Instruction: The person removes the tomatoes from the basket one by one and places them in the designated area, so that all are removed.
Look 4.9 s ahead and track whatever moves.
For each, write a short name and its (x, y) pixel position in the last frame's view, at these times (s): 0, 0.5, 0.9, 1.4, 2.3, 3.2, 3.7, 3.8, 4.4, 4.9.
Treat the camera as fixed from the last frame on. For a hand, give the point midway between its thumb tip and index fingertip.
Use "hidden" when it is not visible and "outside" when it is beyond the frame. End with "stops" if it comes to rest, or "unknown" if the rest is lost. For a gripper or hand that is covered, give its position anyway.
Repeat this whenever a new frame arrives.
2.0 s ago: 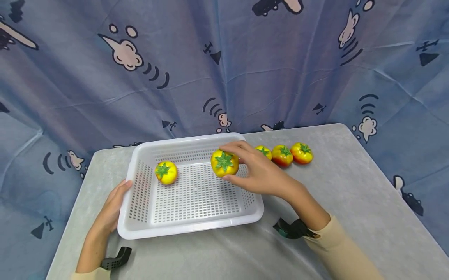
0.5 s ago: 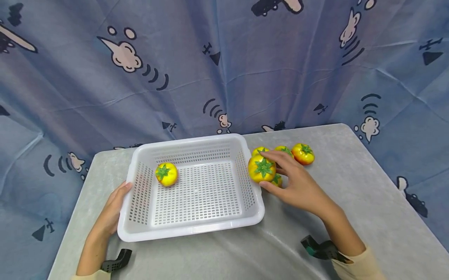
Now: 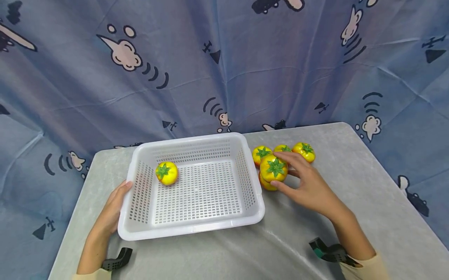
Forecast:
yellow tomato with green stem: (274, 170) (287, 171) (292, 170) (295, 171) (293, 175) stops
right hand: (279, 168) (292, 170) (298, 169) (301, 169) (299, 173) (299, 173) (300, 172) (300, 172) stops

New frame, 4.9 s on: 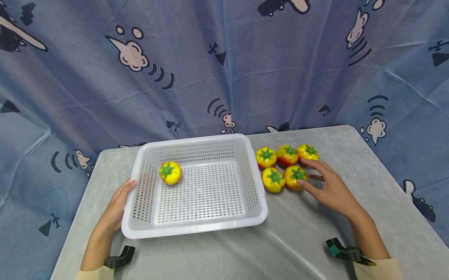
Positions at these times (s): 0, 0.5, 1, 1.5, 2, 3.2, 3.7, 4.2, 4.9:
right hand: (306, 171) (306, 172) (305, 172) (301, 172) (304, 169) (269, 160) (253, 157) (233, 155) (208, 158)

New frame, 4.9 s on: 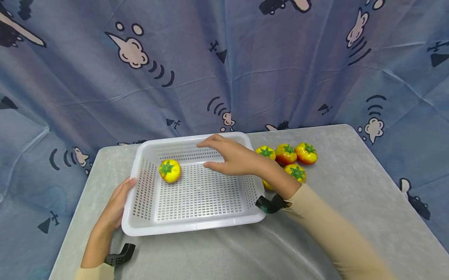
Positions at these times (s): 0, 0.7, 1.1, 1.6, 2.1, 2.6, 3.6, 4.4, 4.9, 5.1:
right hand: (208, 156) (192, 162) (186, 164) (179, 166) (175, 168) (175, 168) (173, 170) stops

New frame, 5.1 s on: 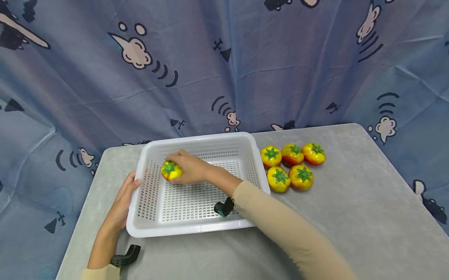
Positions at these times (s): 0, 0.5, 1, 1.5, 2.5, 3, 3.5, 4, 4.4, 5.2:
yellow-red tomato with green stem: (172, 170) (169, 169) (169, 170) (168, 171) (204, 163) (216, 161) (229, 160) (243, 160) (252, 160) (277, 162)
right hand: (175, 170) (173, 169) (173, 169) (172, 172) (209, 164) (220, 162) (234, 161) (249, 161) (258, 160) (283, 162)

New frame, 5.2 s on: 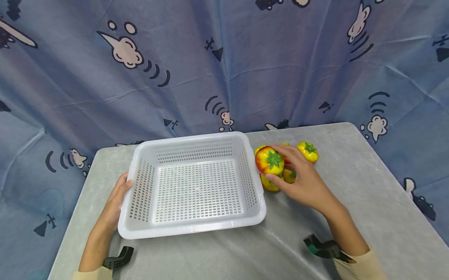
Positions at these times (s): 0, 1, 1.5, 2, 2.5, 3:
yellow-red tomato with green stem: (269, 162) (296, 167) (312, 170) (321, 169) (320, 174) (318, 175)
right hand: (275, 161) (302, 165) (317, 169) (327, 166) (327, 171) (326, 172)

